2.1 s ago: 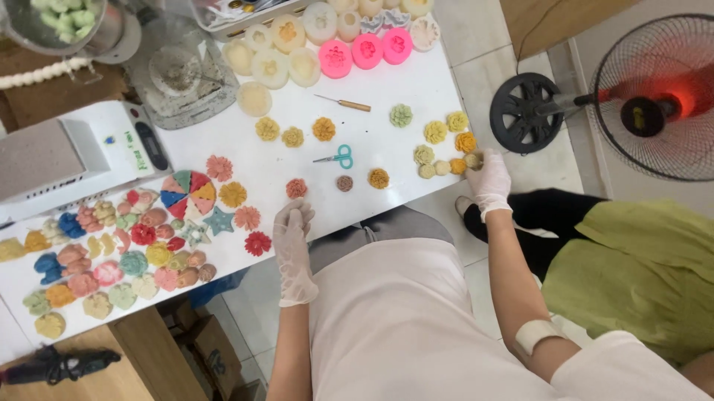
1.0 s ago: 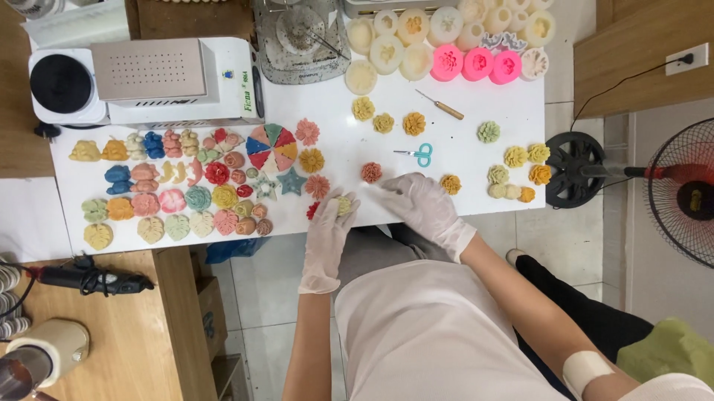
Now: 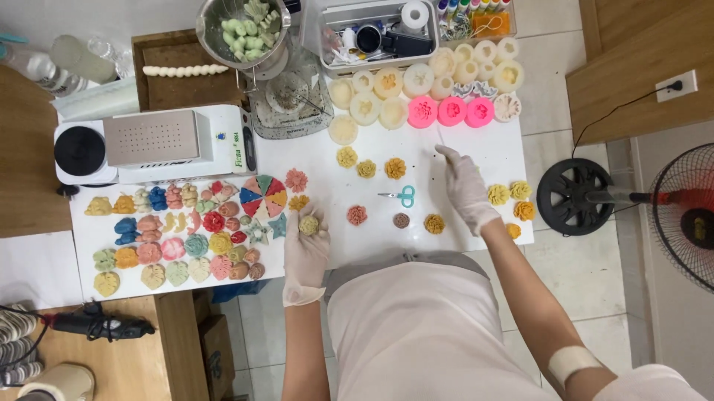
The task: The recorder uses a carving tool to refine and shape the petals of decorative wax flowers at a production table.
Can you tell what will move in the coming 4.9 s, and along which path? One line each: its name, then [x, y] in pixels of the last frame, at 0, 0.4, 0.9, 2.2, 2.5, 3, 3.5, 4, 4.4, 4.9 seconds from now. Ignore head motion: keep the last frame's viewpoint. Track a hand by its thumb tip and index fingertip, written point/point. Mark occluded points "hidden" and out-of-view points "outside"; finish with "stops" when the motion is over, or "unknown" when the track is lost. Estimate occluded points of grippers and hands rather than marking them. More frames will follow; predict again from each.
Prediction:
pale yellow-green wax flower: [309, 224] [326, 179] [312, 137] [312, 135] [313, 136] [284, 104] [232, 19] [237, 20] stops
wooden-handled carving awl: [455, 157] [500, 169] [400, 201] [406, 194] [404, 194] [352, 139] [277, 43] [287, 49] [274, 46] [275, 47]
left hand: [292, 214]/[309, 205] [309, 162]/[336, 170] [285, 118]/[318, 107] [293, 106]/[312, 105] [293, 110]/[313, 106] [262, 80]/[282, 74] outside outside outside outside
right hand: [448, 166]/[440, 151] [509, 174]/[505, 181] [358, 176]/[354, 183] [368, 161]/[357, 172] [365, 161]/[354, 171] [308, 132]/[318, 112] [249, 44]/[250, 21] [245, 30]/[264, 39] [240, 36]/[254, 34] [237, 38]/[253, 37]

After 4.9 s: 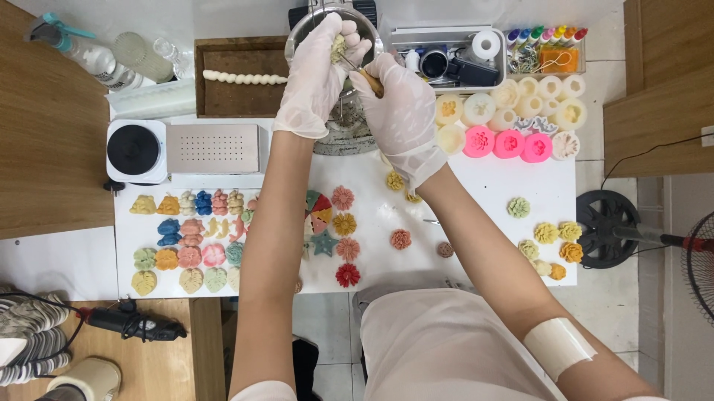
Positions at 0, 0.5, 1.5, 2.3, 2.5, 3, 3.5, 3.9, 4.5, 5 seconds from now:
pale yellow-green wax flower: [337, 48] [343, 39] [314, 26] [309, 28] [308, 29] [317, 39] [311, 49] hidden hidden hidden
wooden-handled carving awl: [367, 77] [375, 75] [398, 93] [399, 95] [399, 96] [392, 92] [392, 94] [393, 86] [397, 92] [402, 87]
left hand: [334, 18]/[348, 25] [334, 9]/[352, 21] [336, 17]/[341, 8] [331, 17]/[335, 9] [329, 17]/[335, 10] [336, 34]/[335, 28] [328, 44]/[332, 35] [362, 98]/[359, 62] [368, 96]/[357, 62] [356, 84]/[334, 43]
right hand: [353, 76]/[369, 78] [362, 67]/[375, 80] [388, 97]/[399, 87] [383, 90]/[399, 94] [385, 91]/[400, 96] [382, 96]/[397, 88] [386, 98]/[395, 95] [381, 81]/[392, 79] [392, 84]/[401, 86] [387, 84]/[402, 82]

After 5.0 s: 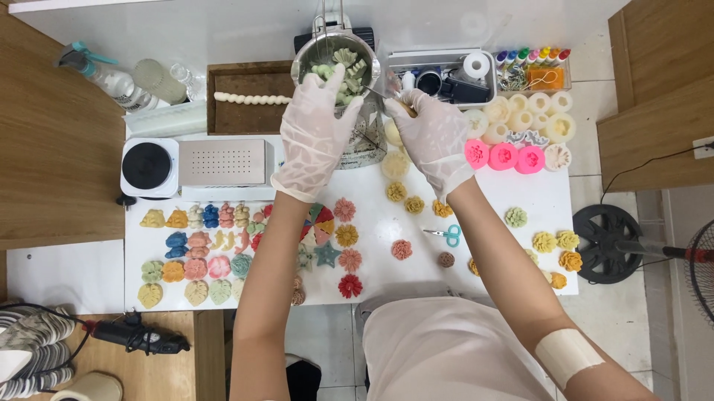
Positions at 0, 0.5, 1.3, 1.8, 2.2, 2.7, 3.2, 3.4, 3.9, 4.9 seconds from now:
pale yellow-green wax flower: hidden [313, 74] [332, 73] [341, 76] [345, 67] [340, 72] [350, 75] [349, 74] [348, 78] [322, 52]
wooden-handled carving awl: [400, 105] [395, 94] [370, 106] [374, 95] [359, 109] [387, 90] [362, 95] [385, 86] [358, 103] [391, 103]
left hand: [359, 103]/[339, 67] [295, 59]/[318, 51] [317, 53]/[344, 47] [321, 55]/[343, 52] [331, 46]/[346, 38] [325, 50]/[348, 48] [339, 52]/[353, 48] [343, 52]/[353, 50] [341, 56]/[353, 52] [305, 33]/[334, 24]
right hand: [387, 102]/[401, 101] [387, 98]/[392, 84] [362, 109]/[365, 87] [359, 96]/[362, 84] [352, 111]/[360, 91] [368, 83]/[374, 80] [355, 95]/[364, 82] [363, 80]/[372, 82] [351, 105]/[359, 88] [387, 102]/[389, 100]

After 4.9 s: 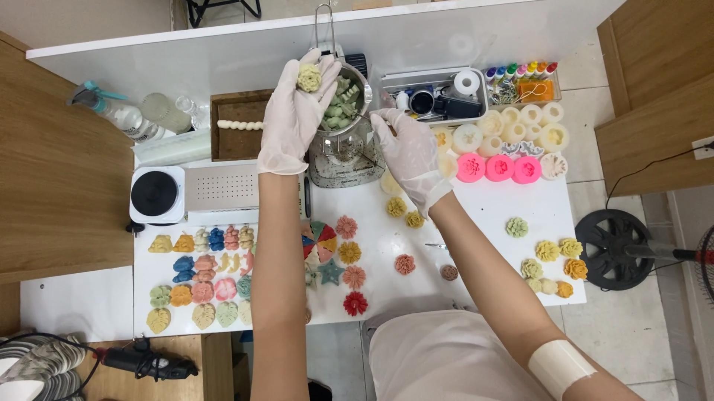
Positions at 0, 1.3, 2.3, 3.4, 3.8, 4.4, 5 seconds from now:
pale yellow-green wax flower: [309, 77] [300, 99] [304, 157] [292, 160] [297, 159] [301, 169] [390, 242]
wooden-handled carving awl: [377, 119] [383, 128] [380, 130] [378, 126] [384, 133] [385, 144] [499, 208]
left hand: [291, 62]/[318, 51] [287, 83]/[301, 69] [298, 131]/[311, 119] [285, 136]/[300, 122] [291, 134]/[304, 123] [294, 146]/[309, 134] [378, 222]/[398, 212]
right hand: [373, 118]/[375, 117] [380, 140]/[382, 130] [371, 127]/[378, 123] [377, 117]/[386, 130] [387, 125]/[393, 127] [371, 140]/[383, 146] [493, 212]/[498, 206]

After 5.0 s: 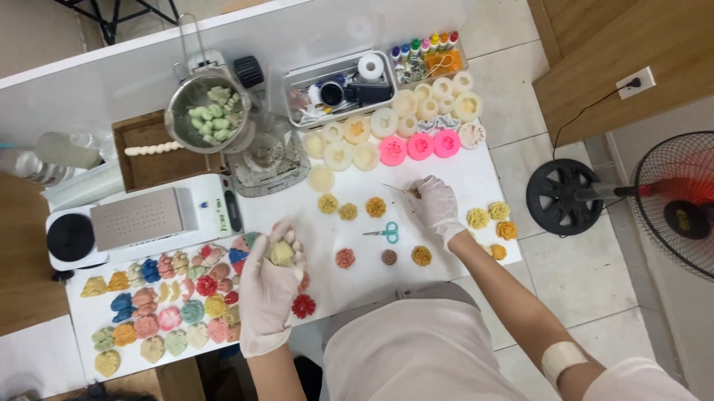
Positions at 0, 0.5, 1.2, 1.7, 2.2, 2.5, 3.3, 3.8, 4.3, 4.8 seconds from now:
pale yellow-green wax flower: [281, 254] [375, 272] [374, 275] [371, 279] [370, 278] [372, 279] [380, 275] [378, 253] hidden hidden
thin white candle wick: hidden hidden hidden hidden hidden hidden [430, 75] [437, 181] [354, 238] [354, 231]
left hand: [263, 238]/[287, 222] [358, 257]/[374, 249] [356, 264]/[371, 254] [355, 267]/[368, 257] [352, 267]/[366, 257] [354, 267]/[367, 258] [363, 261]/[376, 253] [365, 237]/[379, 229] [351, 246]/[362, 248] [353, 240]/[354, 235]
right hand: [407, 197]/[412, 190] [399, 201]/[406, 196] [397, 85]/[395, 83] [391, 89]/[396, 87] [399, 87]/[397, 90] [397, 91]/[396, 93] [427, 82]/[430, 81] [439, 186]/[430, 181] [359, 242]/[360, 241] [361, 236]/[362, 239]

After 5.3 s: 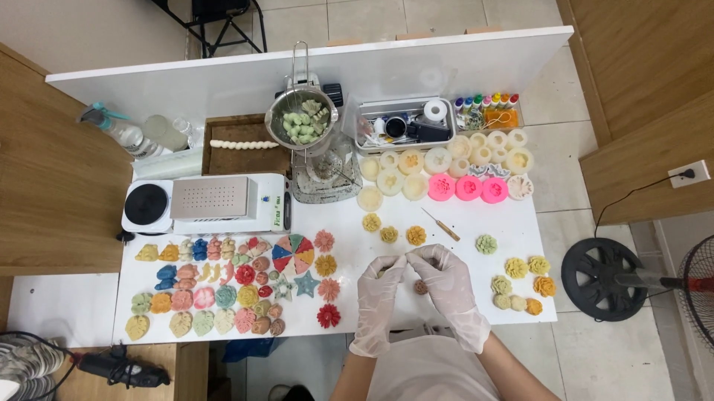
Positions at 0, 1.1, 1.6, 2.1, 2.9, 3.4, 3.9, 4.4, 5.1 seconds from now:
pale yellow-green wax flower: hidden hidden [412, 253] [401, 222] [408, 222] [412, 221] [413, 220] [419, 222] [420, 221]
thin white candle wick: [405, 256] [426, 239] [433, 225] [411, 208] [420, 214] [422, 204] [422, 221] stops
left hand: [401, 262]/[404, 262] [418, 249]/[424, 242] [409, 232]/[426, 223] [385, 213]/[410, 196] [390, 214]/[412, 194] [394, 211]/[417, 193] [423, 225]/[422, 202] [410, 217]/[420, 197] [411, 215]/[422, 197]
right hand: [412, 258]/[411, 262] [435, 240]/[425, 241] [442, 223]/[433, 220] [423, 237]/[415, 217] [419, 234]/[430, 219] [417, 238]/[440, 207] [422, 233]/[429, 221] [429, 229]/[435, 225] [428, 229]/[434, 227]

